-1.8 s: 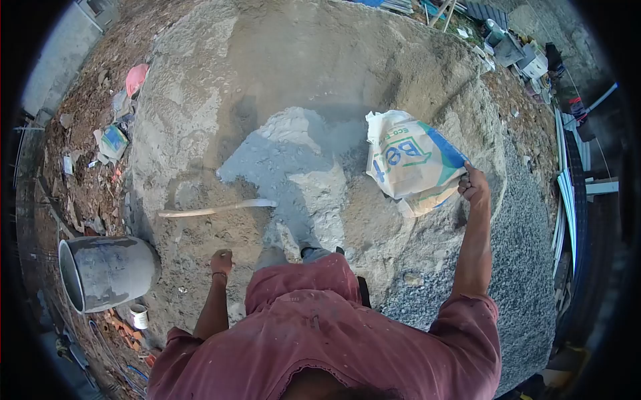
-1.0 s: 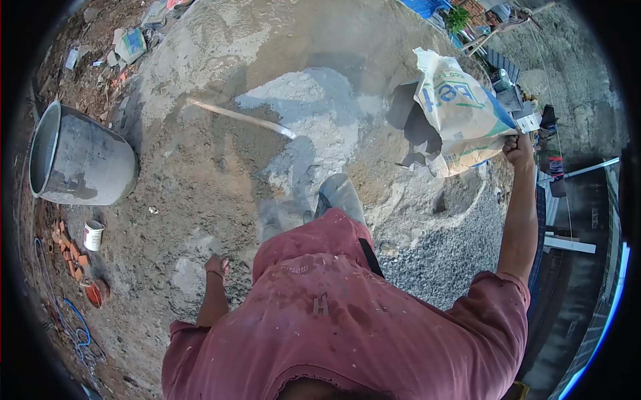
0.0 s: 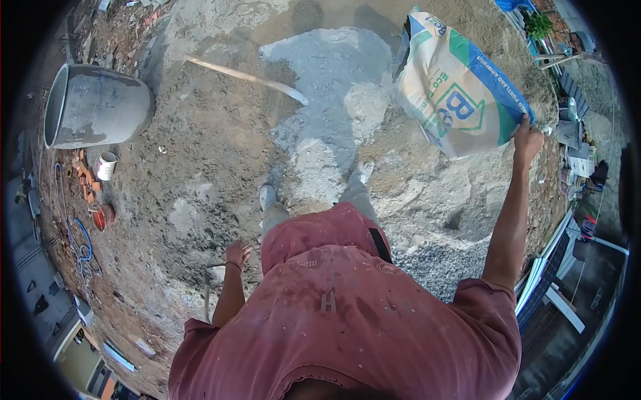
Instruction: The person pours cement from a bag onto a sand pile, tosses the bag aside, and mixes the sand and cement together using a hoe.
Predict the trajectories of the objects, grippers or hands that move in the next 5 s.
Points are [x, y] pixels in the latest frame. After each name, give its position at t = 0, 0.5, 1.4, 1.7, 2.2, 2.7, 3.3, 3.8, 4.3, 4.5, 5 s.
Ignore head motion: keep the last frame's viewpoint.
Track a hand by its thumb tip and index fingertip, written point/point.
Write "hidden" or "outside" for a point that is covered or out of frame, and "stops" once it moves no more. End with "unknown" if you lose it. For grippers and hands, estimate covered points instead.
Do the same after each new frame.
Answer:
printed paper cement bag: [461, 90] [443, 51] outside outside hidden outside stops
wooden-handled hoe: [254, 79] [254, 79] [254, 79] [254, 79] [254, 79] [254, 79] [254, 79] [254, 100] [240, 121] [261, 131] [240, 118]
left hand: [239, 236]/[243, 236] [261, 266]/[266, 263] [151, 181]/[154, 181] [151, 156]/[150, 154] [127, 57]/[129, 58] [130, 20]/[132, 23] [214, 52]/[222, 50] [209, 114]/[209, 110] [180, 125]/[185, 121] [204, 107]/[212, 104] [194, 122]/[195, 120]
right hand: [523, 114]/[521, 129] [501, 53]/[501, 69] outside unknown

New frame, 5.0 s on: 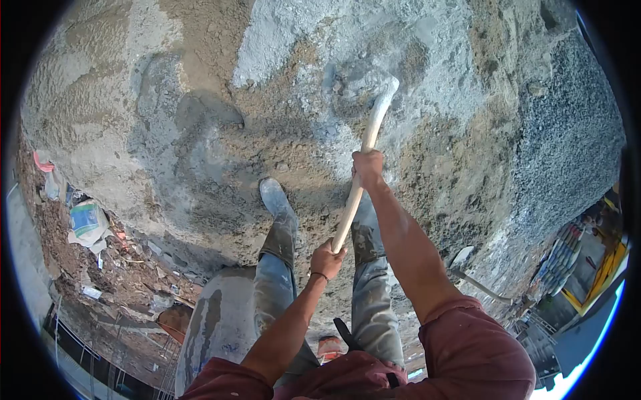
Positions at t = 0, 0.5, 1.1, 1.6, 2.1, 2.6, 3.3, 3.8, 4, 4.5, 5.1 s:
wooden-handled hoe: [365, 160] [411, 140] [352, 181] [314, 13] [306, 129] [352, 52] [347, 179] [488, 119] [436, 102] [396, 194] [575, 152]
left hand: [347, 246]/[340, 241] [348, 244]/[345, 229] [353, 277]/[350, 271] [307, 161]/[302, 148] [341, 229]/[342, 224] [344, 196]/[342, 187] [348, 282]/[346, 276] [412, 203]/[411, 189] [416, 181]/[408, 173] [368, 288]/[362, 281] [503, 232]/[507, 210]
right hand: [355, 152]/[356, 157] [375, 157]/[380, 164] [341, 186]/[343, 189] [240, 17]/[256, 12] [290, 130]/[301, 123] [308, 73]/[326, 66] [335, 191]/[341, 187] [489, 111]/[488, 114] [434, 82]/[434, 90] [386, 194]/[390, 195] [588, 151]/[584, 151]

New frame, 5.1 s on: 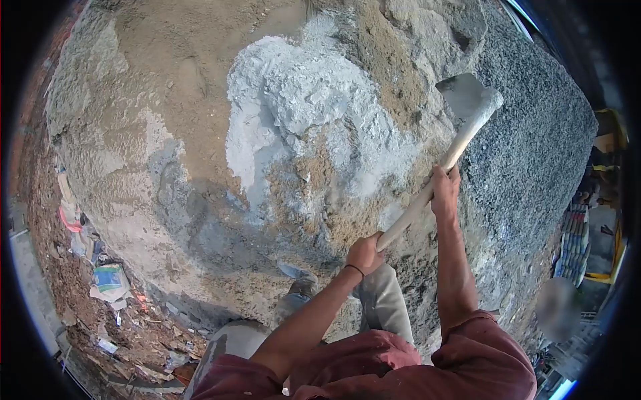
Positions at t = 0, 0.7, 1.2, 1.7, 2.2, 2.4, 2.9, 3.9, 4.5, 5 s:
wooden-handled hoe: [446, 165] [385, 171] [415, 193] [382, 120] [387, 232] [393, 245] [404, 150] [380, 117] [391, 235] [403, 102]
left hand: [382, 247]/[382, 232] [408, 227]/[400, 227] [437, 265]/[430, 263] [400, 168]/[390, 166] [399, 291]/[392, 289] [399, 310]/[392, 306] [411, 192]/[404, 191] [390, 168]/[382, 167] [405, 294]/[396, 292] [409, 179]/[403, 173]
right hand: [436, 162]/[438, 163] [377, 172]/[380, 172] [414, 201]/[415, 197] [370, 111]/[372, 114] [380, 237]/[384, 232] [385, 252]/[389, 246] [396, 138]/[396, 140] [369, 105]/[371, 107] [383, 238]/[388, 236] [398, 110]/[401, 108]

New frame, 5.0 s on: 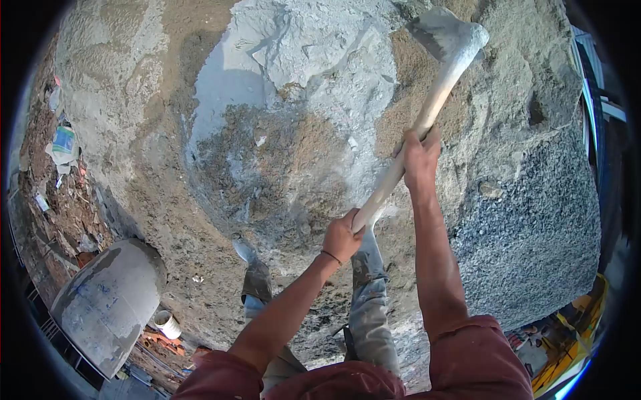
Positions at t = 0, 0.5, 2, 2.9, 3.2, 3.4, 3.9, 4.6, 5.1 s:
wooden-handled hoe: [424, 122] [365, 145] [355, 164] [413, 178] [404, 132] [357, 181] [316, 264] hidden hidden
left hand: [364, 225]/[362, 212] [343, 219]/[334, 207] [337, 237]/[330, 229] [346, 259]/[346, 244] [379, 192]/[372, 183] [331, 260]/[324, 249] [248, 343]/[246, 328] unknown
right hand: [408, 126]/[415, 127] [358, 137]/[361, 142] [346, 154]/[352, 160] [395, 183]/[398, 184] [402, 118]/[400, 124] [346, 179]/[350, 183] [288, 268]/[305, 263] unknown

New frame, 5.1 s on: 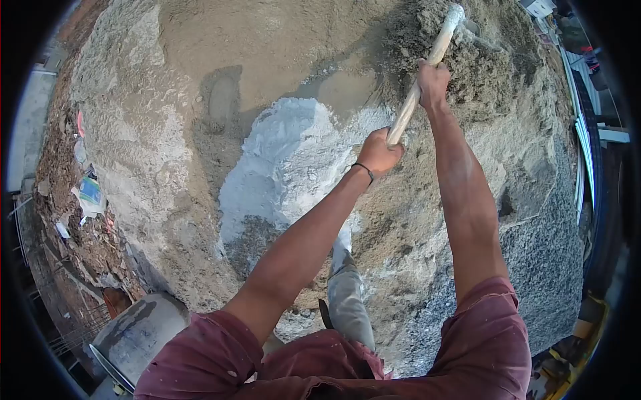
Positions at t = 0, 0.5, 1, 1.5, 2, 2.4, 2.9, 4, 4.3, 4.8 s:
wooden-handled hoe: [424, 78] [300, 163] outside [249, 105] [269, 178] [298, 247] [329, 216] [295, 344] [307, 343] [406, 200]
left hand: [400, 143]/[396, 141] [295, 257]/[289, 251] [200, 57]/[190, 47] [269, 153]/[264, 146] [288, 246]/[279, 239] [292, 308]/[288, 299] [324, 280]/[319, 266] [279, 389]/[276, 384] [288, 390]/[284, 386] [381, 238]/[377, 228]
right hand: [422, 57]/[427, 62] [285, 182]/[289, 181] outside [242, 91]/[250, 88] [265, 170]/[268, 170] [279, 256]/[286, 251] [324, 197]/[328, 198] [288, 344]/[292, 344] [297, 345]/[302, 345] [398, 186]/[401, 183]

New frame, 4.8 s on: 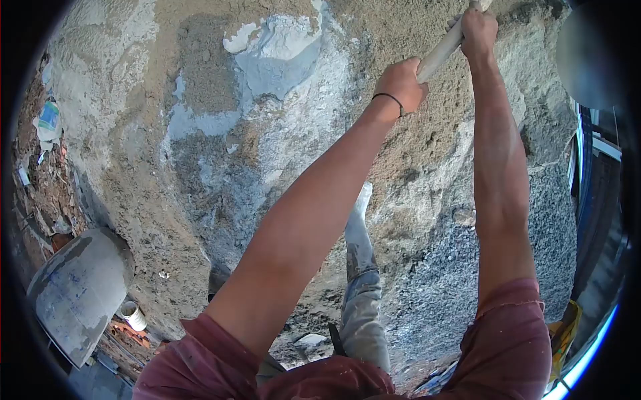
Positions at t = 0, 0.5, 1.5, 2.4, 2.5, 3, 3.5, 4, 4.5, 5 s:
wooden-handled hoe: [466, 25] [330, 147] [263, 138] [253, 313] [252, 325] [170, 172] [171, 88] [207, 201] [261, 228] [237, 130]
left hand: [424, 84]/[416, 71] [301, 222]/[292, 213] [244, 240]/[240, 231] [239, 388]/[232, 385] [234, 396]/[227, 394] [202, 280]/[196, 277] [191, 119]/[191, 121] [239, 290]/[235, 282] [281, 324]/[275, 320] [260, 220]/[260, 218]
right hand: [452, 7]/[451, 16] [325, 131]/[324, 141] [248, 128]/[260, 127] [245, 299]/[255, 299] [245, 314]/[256, 314] [149, 175]/[162, 163] [159, 75]/[168, 70] [198, 184]/[207, 183] [227, 245]/[233, 242] [231, 108]/[241, 108]

